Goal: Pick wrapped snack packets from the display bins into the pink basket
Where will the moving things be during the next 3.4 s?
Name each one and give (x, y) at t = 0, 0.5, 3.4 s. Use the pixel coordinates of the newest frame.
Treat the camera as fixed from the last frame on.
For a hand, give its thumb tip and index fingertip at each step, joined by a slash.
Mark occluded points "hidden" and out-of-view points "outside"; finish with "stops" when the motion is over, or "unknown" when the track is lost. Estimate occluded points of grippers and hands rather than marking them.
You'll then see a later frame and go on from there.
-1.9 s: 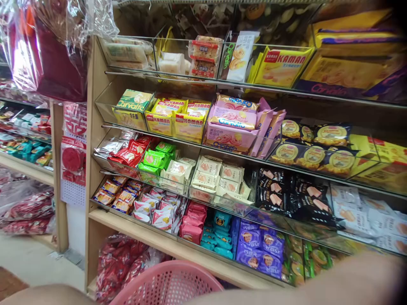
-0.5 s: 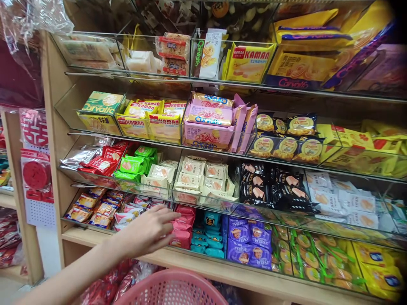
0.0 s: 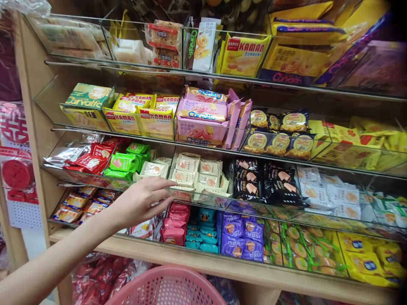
left hand: (170, 201)/(172, 200) (227, 204)/(220, 204) unknown

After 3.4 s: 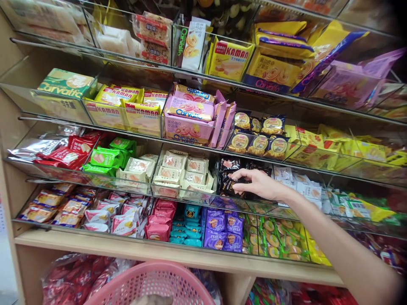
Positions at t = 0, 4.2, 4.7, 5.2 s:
first bunch of black snack packets: (233, 175) hidden hidden outside
right hand: (234, 187)/(233, 184) (238, 168)/(225, 156) (238, 169)/(232, 159) (237, 179)/(234, 163)

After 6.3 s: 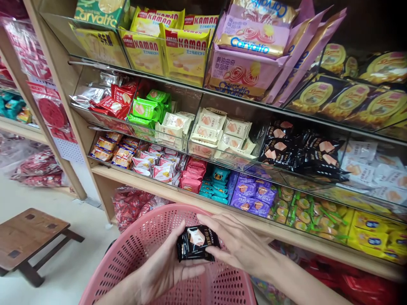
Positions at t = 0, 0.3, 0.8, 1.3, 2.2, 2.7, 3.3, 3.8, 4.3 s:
first bunch of black snack packets: (196, 243) (194, 236) (194, 238) (199, 238) (198, 260) (189, 251) (177, 278) (166, 303) outside
left hand: (186, 226)/(204, 233) (185, 224)/(200, 228) (185, 226)/(200, 229) (183, 226)/(202, 234) (182, 232)/(208, 250) (185, 233)/(200, 239) (168, 228)/(169, 219) (170, 236)/(172, 225) (170, 238)/(172, 226)
right hand: (211, 250)/(198, 217) (209, 238)/(213, 203) (208, 234)/(201, 221) (223, 226)/(216, 214) (185, 251)/(180, 240) (187, 274)/(183, 224) (178, 299)/(175, 255) outside/(169, 294) outside

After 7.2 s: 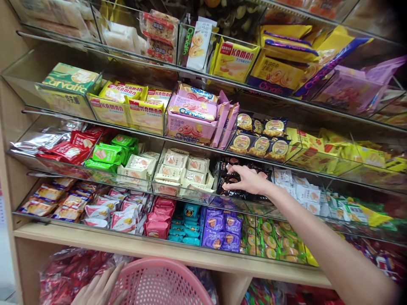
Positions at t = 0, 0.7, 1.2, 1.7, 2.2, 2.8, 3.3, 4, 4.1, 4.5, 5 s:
second bunch of black snack packets: (231, 175) (231, 175) (235, 173) (171, 286) outside outside (159, 304) (167, 303) (166, 304) (159, 301) (154, 304)
right hand: (225, 186)/(228, 176) (228, 188)/(228, 176) (233, 179)/(236, 169) (173, 284)/(169, 273) (168, 299)/(168, 284) (170, 302)/(166, 292) outside/(164, 293) (176, 299)/(173, 287) (177, 298)/(174, 289) (180, 293)/(168, 285) (172, 300)/(161, 291)

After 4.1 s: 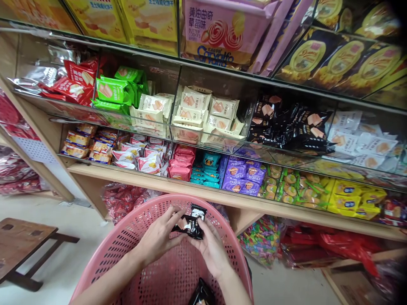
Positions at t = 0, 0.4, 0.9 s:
second bunch of black snack packets: (191, 223) (186, 221) (182, 222)
left hand: (183, 233)/(189, 211) (186, 226)/(181, 217) (185, 224)/(178, 214)
right hand: (200, 220)/(197, 214) (202, 218)/(192, 212) (196, 221)/(186, 215)

